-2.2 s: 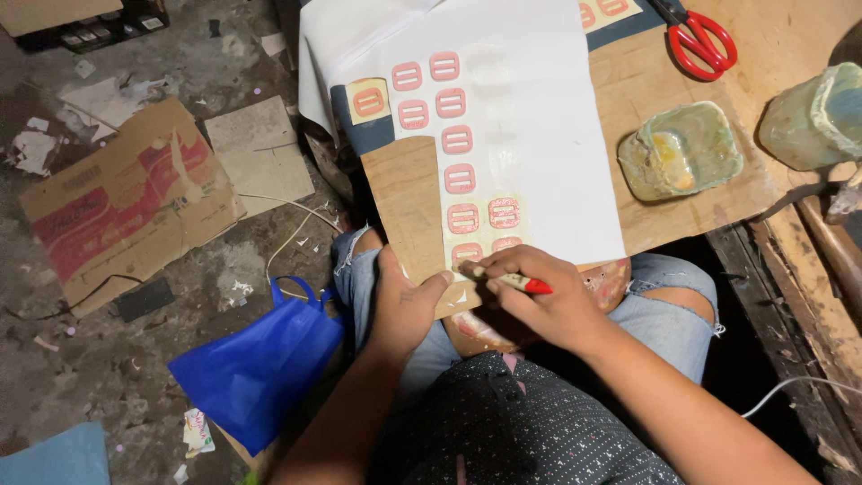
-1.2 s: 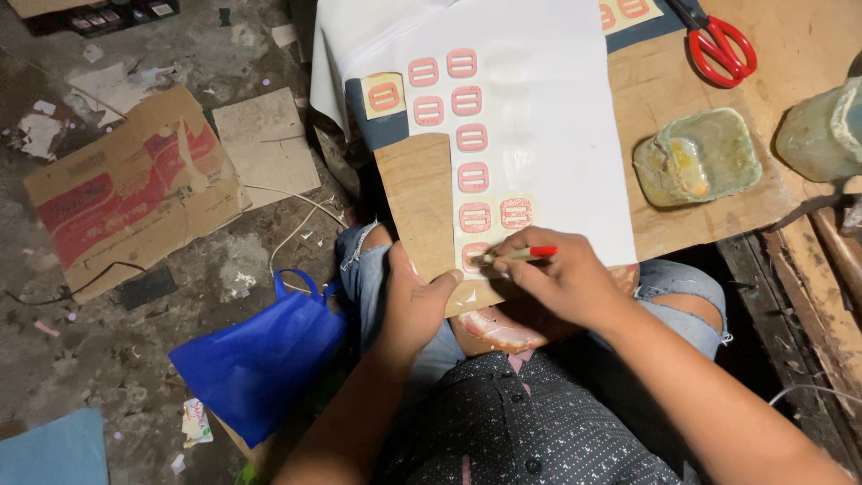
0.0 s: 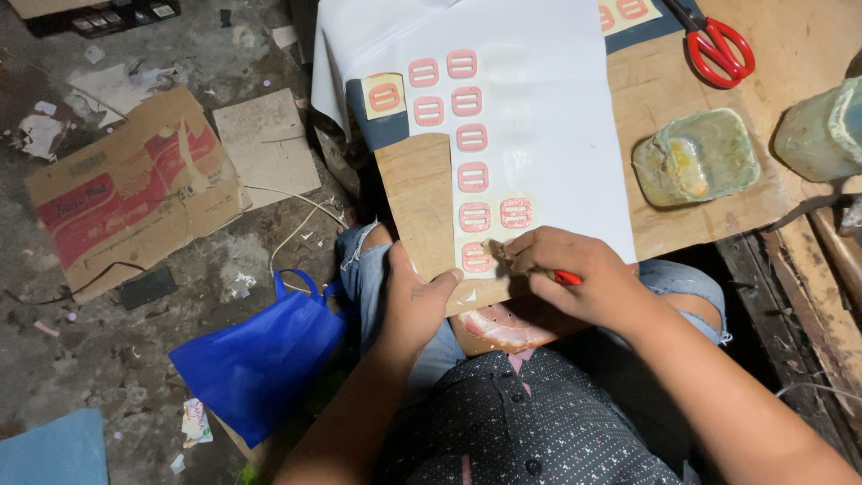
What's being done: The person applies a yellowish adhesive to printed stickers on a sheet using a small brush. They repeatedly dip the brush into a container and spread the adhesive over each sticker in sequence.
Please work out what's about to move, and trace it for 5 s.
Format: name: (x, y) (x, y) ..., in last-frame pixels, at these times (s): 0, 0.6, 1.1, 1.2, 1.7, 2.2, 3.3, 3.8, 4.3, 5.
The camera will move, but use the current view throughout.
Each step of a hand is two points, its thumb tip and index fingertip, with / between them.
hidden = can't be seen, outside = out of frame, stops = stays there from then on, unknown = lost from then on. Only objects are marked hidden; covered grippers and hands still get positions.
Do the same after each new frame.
small glue brush with red-tipped wooden handle: (536, 267) (524, 286) (504, 296) (509, 300) (538, 277) (754, 136) (651, 169) (520, 148) (524, 193) (713, 180)
left hand: (457, 272)/(428, 241) (456, 271)/(427, 240) (454, 274)/(427, 239) (454, 273)/(427, 236) (458, 283)/(455, 268) (454, 289)/(454, 276) (373, 264)/(356, 246) (433, 160)/(446, 131) (468, 154)/(466, 105) (448, 163)/(446, 116)
right hand: (532, 283)/(520, 272) (523, 301)/(510, 290) (498, 312)/(486, 299) (503, 315)/(494, 300) (528, 286)/(530, 274) (733, 141)/(753, 134) (647, 164)/(640, 160) (504, 153)/(506, 153) (517, 205)/(515, 192) (705, 187)/(722, 175)

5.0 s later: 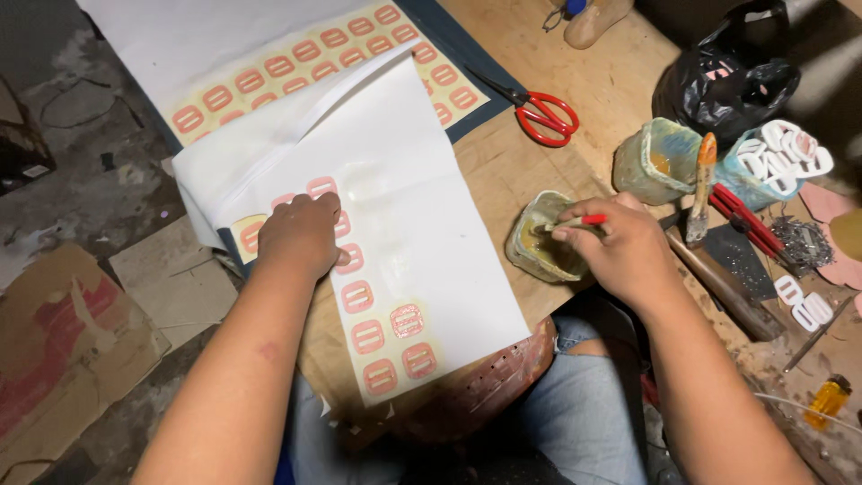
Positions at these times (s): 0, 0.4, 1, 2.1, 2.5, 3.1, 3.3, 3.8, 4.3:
small glue brush with red-tipped wooden handle: (568, 224) (579, 238) (579, 222) (416, 241) (398, 230) (373, 248) (373, 264) (384, 271) (360, 268)
left hand: (343, 263)/(328, 220) (337, 267)/(324, 229) (343, 264)/(330, 219) (359, 253)/(350, 207) (362, 254)/(352, 206) (345, 242)/(351, 206) (355, 251)/(350, 206) (359, 254)/(351, 206) (345, 234)/(353, 203)
right hand: (564, 232)/(574, 217) (564, 242)/(579, 231) (573, 231)/(581, 218) (404, 246)/(413, 242) (390, 240)/(391, 233) (373, 262)/(365, 254) (372, 275)/(366, 266) (381, 283)/(378, 280) (360, 285)/(352, 270)

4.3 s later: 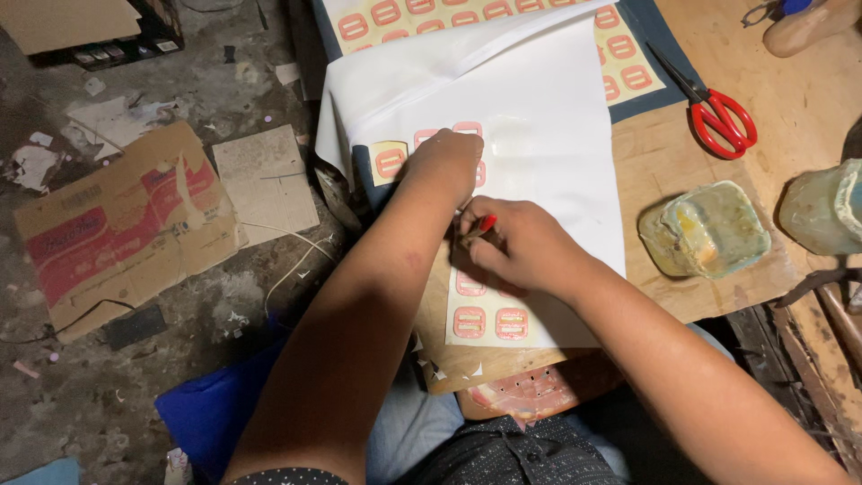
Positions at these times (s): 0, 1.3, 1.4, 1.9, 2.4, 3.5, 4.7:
small glue brush with red-tipped wooden handle: (475, 230) (519, 262) (514, 260) (523, 245) (518, 248) (678, 220) (830, 217)
left hand: (455, 191)/(470, 161) (469, 213)/(468, 159) (469, 214)/(468, 160) (467, 212)/(471, 159) (468, 210)/(470, 156) (465, 214)/(467, 158) (455, 213)/(458, 164)
right hand: (471, 246)/(467, 230) (512, 271)/(502, 268) (511, 273)/(502, 268) (520, 255)/(509, 252) (514, 259)/(502, 257) (657, 225)/(648, 212) (813, 210)/(807, 206)

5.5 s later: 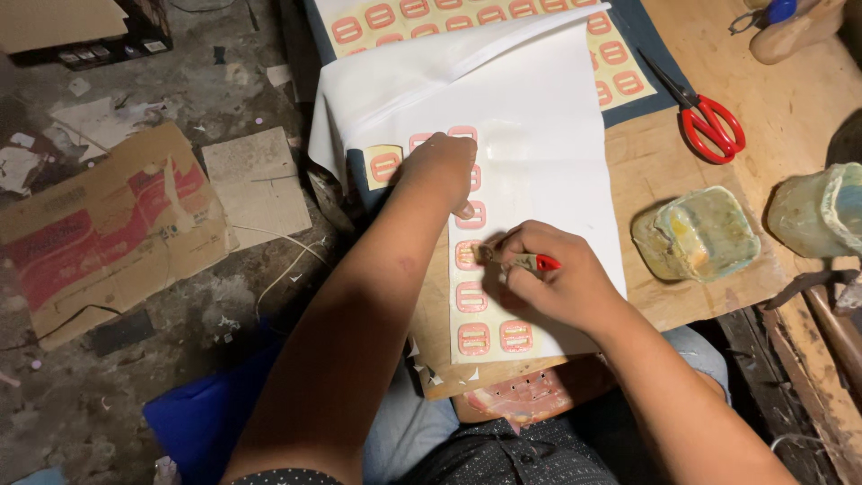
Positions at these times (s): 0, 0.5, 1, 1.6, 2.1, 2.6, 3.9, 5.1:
small glue brush with red-tipped wooden handle: (517, 259) (507, 250) (510, 277) (506, 216) (488, 226) (473, 229) (499, 284) (507, 284)
left hand: (464, 216)/(463, 162) (461, 217)/(461, 165) (459, 217)/(461, 165) (460, 218)/(460, 164) (455, 214)/(461, 164) (446, 184)/(461, 162) (461, 217)/(459, 165) (460, 217)/(460, 163)
right hand: (513, 271)/(509, 264) (502, 260)/(493, 251) (499, 285)/(497, 278) (494, 224)/(493, 216) (479, 239)/(476, 227) (469, 246)/(462, 238) (489, 296)/(489, 283) (495, 292)/(493, 284)

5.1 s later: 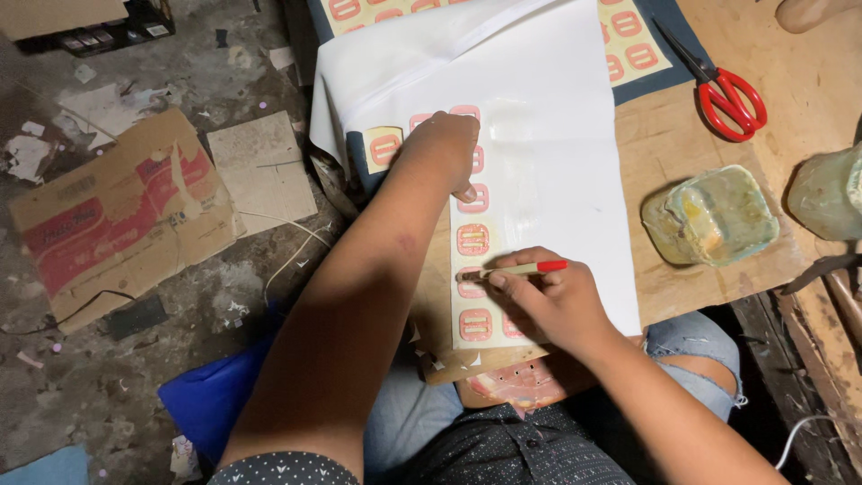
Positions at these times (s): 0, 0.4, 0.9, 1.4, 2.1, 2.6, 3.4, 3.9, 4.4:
small glue brush with red-tipped wooden handle: (512, 271) (519, 277) (504, 228) (531, 221) (513, 279) (510, 296) (512, 273) (521, 257) (536, 259)
right hand: (499, 279)/(497, 271) (504, 281)/(510, 275) (491, 235)/(489, 228) (516, 226)/(512, 224) (510, 291)/(498, 278) (504, 311)/(492, 307) (509, 286)/(505, 276) (505, 273)/(504, 274) (526, 261)/(512, 264)

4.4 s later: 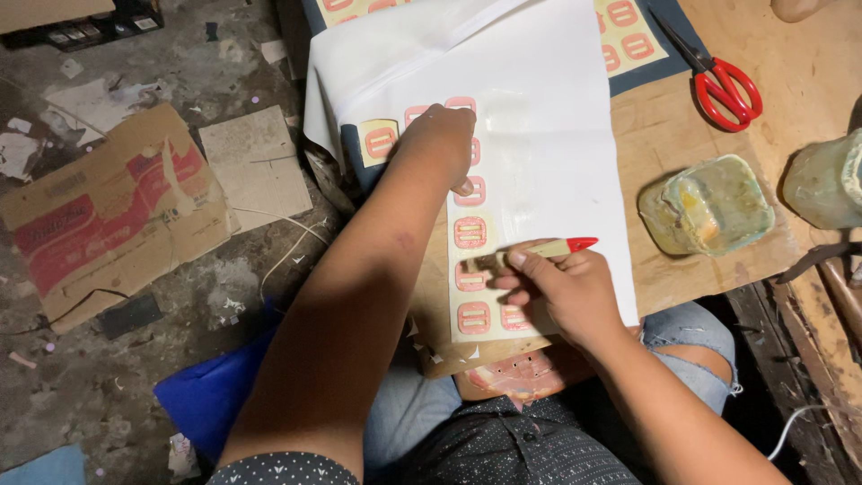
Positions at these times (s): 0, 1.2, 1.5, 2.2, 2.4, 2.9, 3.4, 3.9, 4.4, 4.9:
small glue brush with red-tipped wooden handle: (531, 253) (525, 232) (506, 200) (490, 206) (489, 203) (512, 260) (480, 247) (510, 291) (609, 286) (711, 191)
left hand: (460, 195)/(461, 132) (461, 194)/(459, 136) (463, 197)/(459, 137) (452, 177)/(463, 131) (456, 189)/(460, 133) (460, 194)/(461, 131) (462, 194)/(458, 133) (457, 194)/(457, 132) (454, 193)/(454, 128) (445, 193)/(443, 138)
right hand: (521, 255)/(507, 259) (505, 235)/(505, 232) (491, 207)/(493, 206) (489, 222)/(476, 208) (484, 214)/(477, 203) (508, 272)/(503, 262) (479, 265)/(465, 249) (505, 303)/(485, 292) (577, 295)/(567, 290) (693, 201)/(706, 186)

